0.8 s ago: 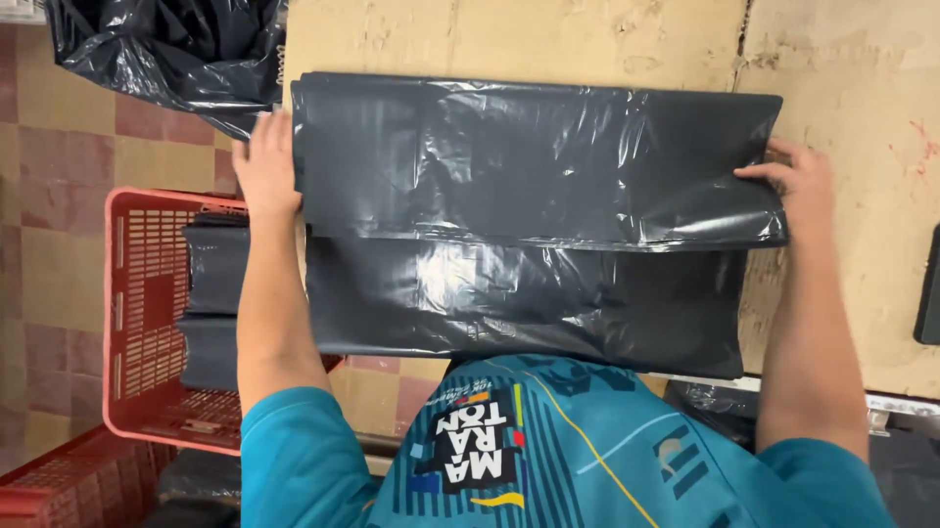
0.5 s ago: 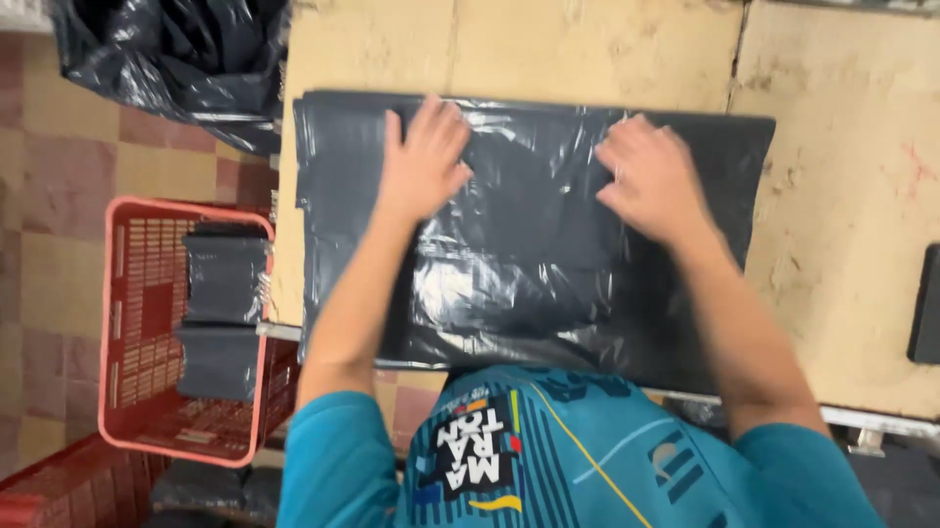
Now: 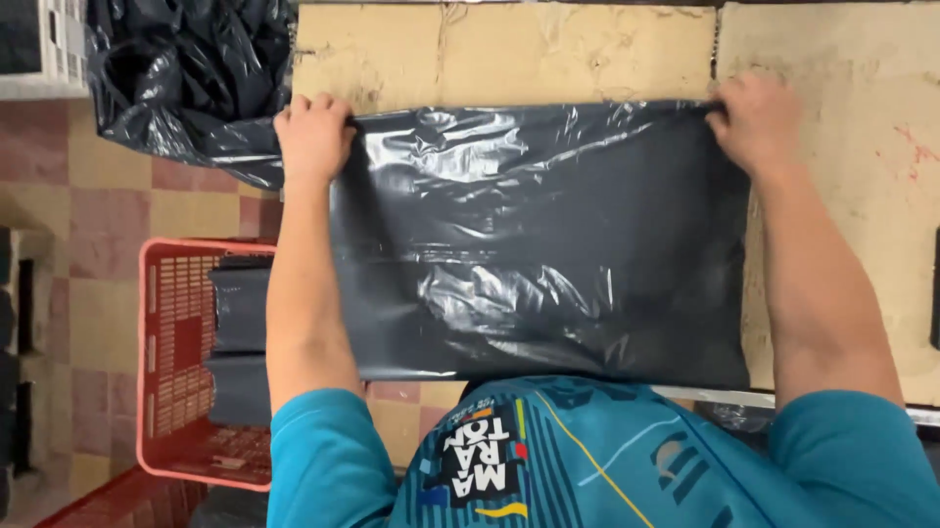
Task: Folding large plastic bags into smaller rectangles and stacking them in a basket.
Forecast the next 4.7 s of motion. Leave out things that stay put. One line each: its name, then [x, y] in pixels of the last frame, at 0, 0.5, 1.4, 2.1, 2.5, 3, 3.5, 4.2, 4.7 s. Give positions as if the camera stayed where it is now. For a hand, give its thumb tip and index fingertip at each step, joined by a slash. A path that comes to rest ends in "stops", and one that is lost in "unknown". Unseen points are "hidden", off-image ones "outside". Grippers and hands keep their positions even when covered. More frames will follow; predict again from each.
black plastic bag bundle: [540, 246] [550, 232] [551, 237] [541, 225] [527, 281] [621, 254] [615, 255] [621, 280] [404, 347]
left hand: [351, 132]/[342, 114] [321, 283]/[331, 265] [526, 223]/[525, 181] [406, 297]/[405, 264] [461, 342]/[454, 338] [495, 234]/[495, 238] [502, 242]/[497, 246] [599, 217]/[594, 204] [348, 392]/[343, 366]
right hand: [713, 116]/[718, 104] [762, 278]/[748, 270] [514, 228]/[527, 183] [505, 289]/[511, 243] [449, 350]/[450, 327] [574, 333]/[574, 318] [604, 318]/[590, 322] [673, 276]/[708, 260] [491, 277]/[490, 247]

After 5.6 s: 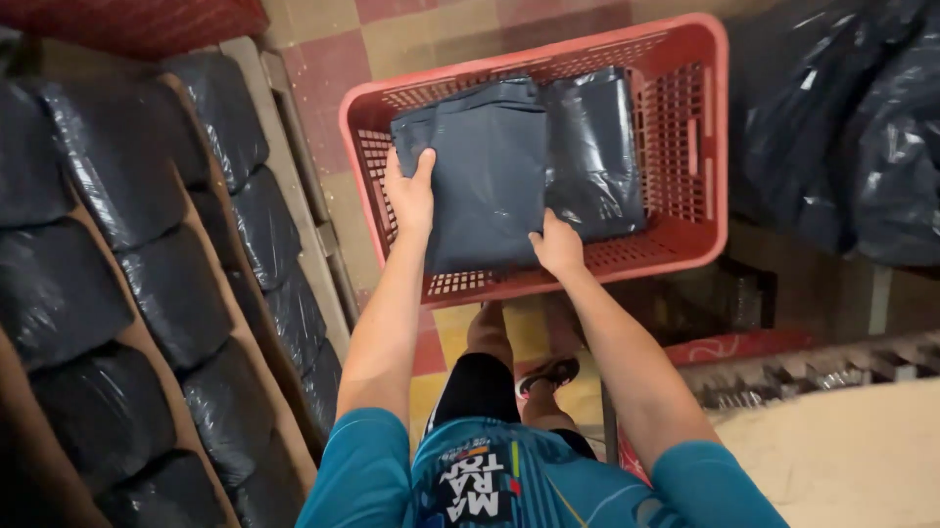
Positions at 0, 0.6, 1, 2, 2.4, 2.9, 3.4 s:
black plastic bag bundle: [473, 179] [468, 182] [514, 239] hidden hidden hidden hidden
left hand: [431, 147]/[417, 141] [447, 187]/[424, 176] [607, 278]/[604, 252] outside outside outside outside
right hand: [531, 234]/[546, 210] [521, 261]/[526, 233] [635, 426]/[660, 381] outside outside outside outside

